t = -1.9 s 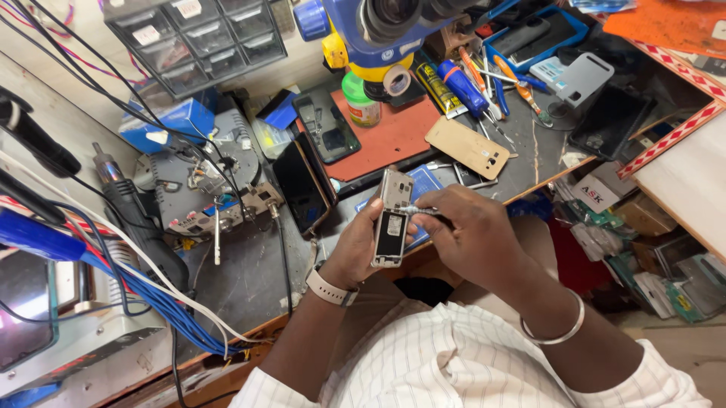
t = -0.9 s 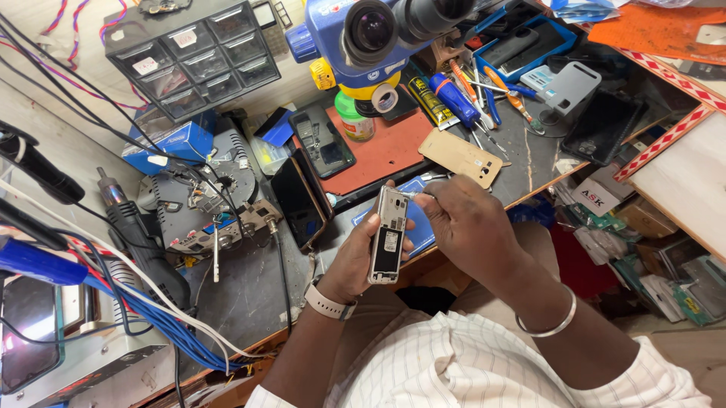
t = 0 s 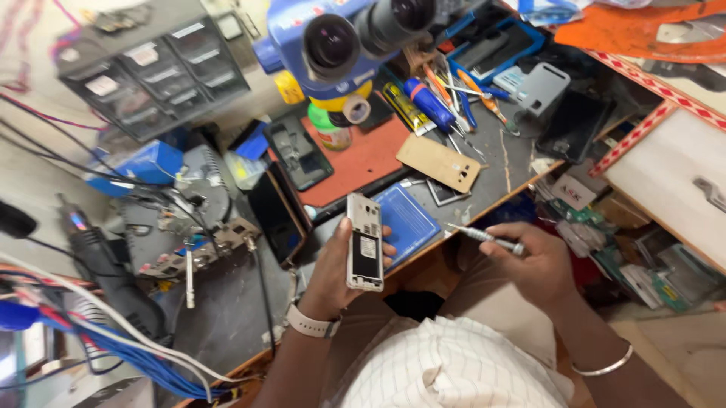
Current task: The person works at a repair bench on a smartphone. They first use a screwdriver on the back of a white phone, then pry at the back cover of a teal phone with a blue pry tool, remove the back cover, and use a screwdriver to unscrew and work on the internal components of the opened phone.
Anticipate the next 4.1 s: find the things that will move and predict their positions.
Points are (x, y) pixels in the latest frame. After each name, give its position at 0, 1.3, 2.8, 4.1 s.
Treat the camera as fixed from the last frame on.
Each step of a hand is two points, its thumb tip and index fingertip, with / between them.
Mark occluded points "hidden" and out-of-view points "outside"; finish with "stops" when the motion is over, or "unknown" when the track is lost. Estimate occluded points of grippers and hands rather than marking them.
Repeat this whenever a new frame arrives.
white Samsung phone: (364, 241) (368, 240) (367, 238) (407, 229)
silver precision screwdriver: (488, 238) (487, 209) (505, 180) (456, 184)
black Samsung battery: (445, 192) (444, 203) (369, 252) hidden
gold phone back cover: (438, 163) (438, 163) (431, 203) (407, 229)
left hand: (342, 218)/(382, 225) (343, 216)/(383, 217) (330, 208)/(384, 209) (376, 230)/(387, 239)
right hand: (487, 247)/(491, 234) (469, 200)/(462, 201) (478, 177)/(473, 173) (431, 188)/(437, 199)

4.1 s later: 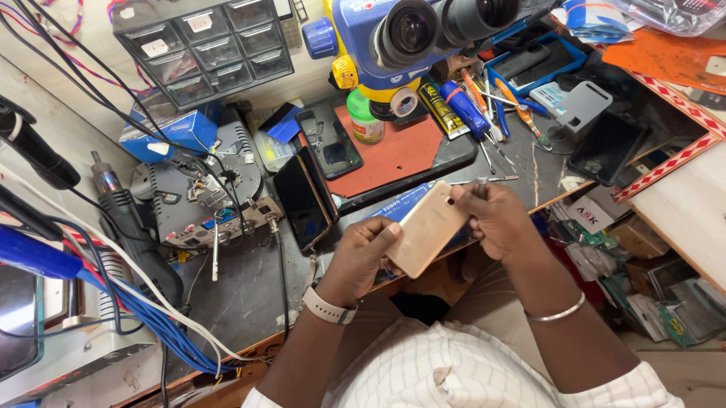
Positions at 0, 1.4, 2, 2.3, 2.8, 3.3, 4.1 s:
white Samsung phone: (427, 230) (432, 236) (428, 126) (414, 116) (413, 124) stops
silver precision screwdriver: (479, 192) (483, 203) (467, 142) (436, 129) (439, 182) (455, 180) (455, 182)
gold phone back cover: (427, 230) (431, 237) (428, 126) (414, 116) (413, 124) stops
left hand: (394, 228)/(403, 238) (391, 227)/(398, 235) (385, 224)/(394, 221) (389, 229)/(396, 223) (410, 231)/(414, 217) (280, 317)/(267, 294) (91, 254)/(70, 221)
right hand: (453, 192)/(457, 204) (461, 203)/(464, 217) (437, 138)/(439, 141) (412, 127)/(408, 134) (448, 152)/(432, 175) (460, 147)/(453, 172) (457, 154)/(451, 177)

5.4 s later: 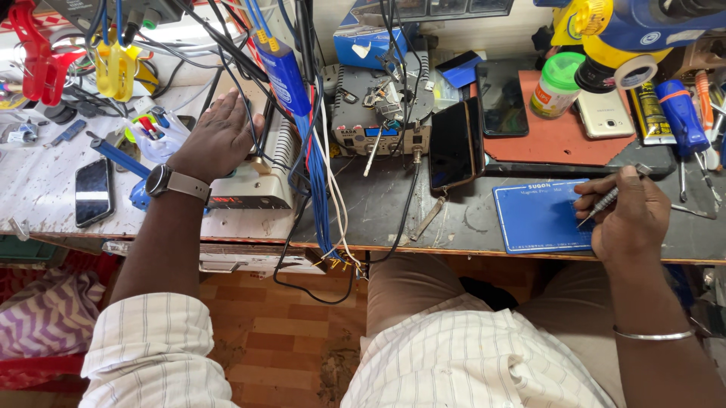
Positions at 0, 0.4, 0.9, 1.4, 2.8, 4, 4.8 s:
silver precision screwdriver: (607, 201) (599, 197) (564, 164) (549, 187) (504, 192) stops
teal smartphone: (240, 134) (240, 134) (229, 137) (225, 134) (202, 93) (504, 210) (521, 201)
small thin pry blade: hidden hidden hidden hidden (435, 78) (550, 200) (560, 201)
left hand: (267, 114)/(243, 88) (265, 113)/(245, 86) (250, 123)/(249, 104) (251, 140)/(226, 120) (218, 118)/(201, 91) (481, 215)/(481, 186) (494, 207)/(495, 187)
right hand: (631, 168)/(601, 192) (636, 167)/(594, 192) (559, 169)/(559, 179) (526, 183)/(543, 178) (434, 87)/(434, 82) (548, 208)/(548, 204) (561, 211)/(559, 205)

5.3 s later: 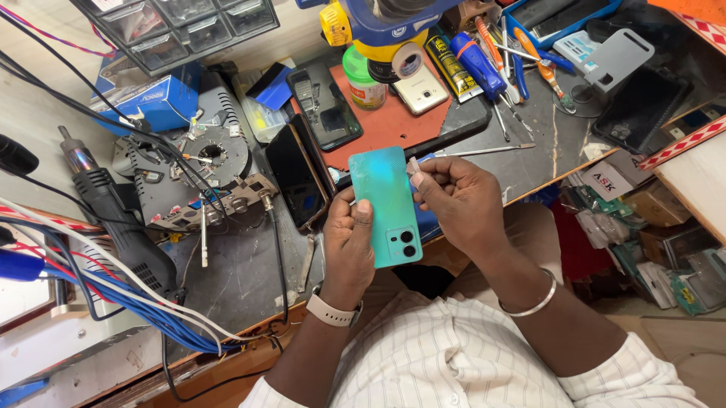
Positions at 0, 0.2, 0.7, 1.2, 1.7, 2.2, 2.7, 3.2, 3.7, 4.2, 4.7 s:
teal smartphone: (386, 207) (387, 208) (389, 208) (392, 210) (392, 208) (403, 202) (386, 200) (392, 208) stops
small thin pry blade: (413, 167) (414, 166) (414, 166) (412, 173) (417, 167) (430, 151) (444, 176) (422, 186) (418, 187) (416, 188) (412, 189)
left hand: (363, 203)/(374, 190) (365, 204)/(374, 190) (372, 205)/(377, 186) (379, 209)/(376, 189) (375, 200)/(383, 179) (384, 202)/(374, 169) (375, 198)/(377, 182) (385, 205)/(385, 187) (379, 202)/(379, 184) (375, 198)/(383, 186) (375, 193)/(377, 177)
right hand: (416, 176)/(415, 173) (418, 177)/(417, 172) (418, 173)/(418, 171) (416, 181)/(419, 180) (420, 175)/(422, 173) (437, 157)/(434, 155) (448, 186)/(449, 180) (430, 194)/(431, 184) (425, 195)/(428, 184) (423, 196)/(425, 186) (419, 198)/(419, 187)

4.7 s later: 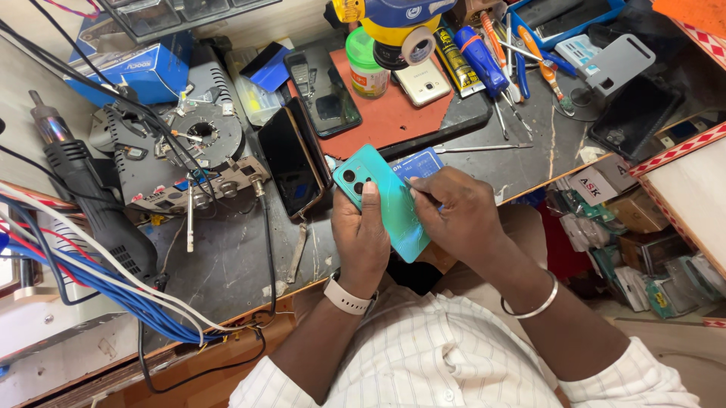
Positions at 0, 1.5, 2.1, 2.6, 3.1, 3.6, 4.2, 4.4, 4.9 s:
small thin pry blade: (407, 182) (415, 190) (420, 202) (423, 207) (424, 205) (422, 188) stops
left hand: (370, 184)/(372, 169) (346, 176)/(374, 172) (347, 175)/(375, 174) (349, 176)/(375, 177) (353, 172)/(377, 176) (354, 177)/(379, 176) stops
right hand: (414, 193)/(414, 181) (420, 195)/(415, 191) (426, 208)/(422, 206) (428, 215)/(424, 210) (430, 213)/(426, 209) (429, 197)/(424, 187) (430, 204)/(425, 194) stops

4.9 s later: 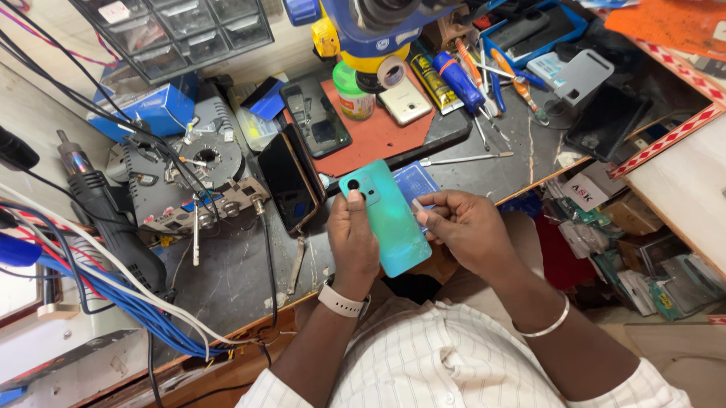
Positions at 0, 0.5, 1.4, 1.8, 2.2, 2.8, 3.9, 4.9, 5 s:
teal smartphone: (385, 219) (383, 219) (383, 218) (392, 222) (397, 226) (400, 229) (404, 234) (395, 228) (395, 229)
small thin pry blade: (416, 205) (412, 208) (420, 202) (406, 169) (395, 165) hidden (412, 171) (417, 192) (418, 193)
left hand: (353, 194)/(377, 195) (350, 194)/(375, 194) (348, 193)/(370, 187) (368, 197)/(384, 196) (377, 199)/(390, 200) (381, 199)/(393, 202) (387, 202)/(398, 212) (372, 200)/(391, 197) (372, 199)/(391, 197)
right hand: (421, 216)/(415, 208) (417, 217)/(413, 214) (424, 210)/(419, 204) (414, 178)/(415, 168) (403, 169)/(400, 162) (413, 177)/(399, 166) (420, 176)/(417, 165) (422, 199)/(420, 198) (422, 203)/(422, 201)

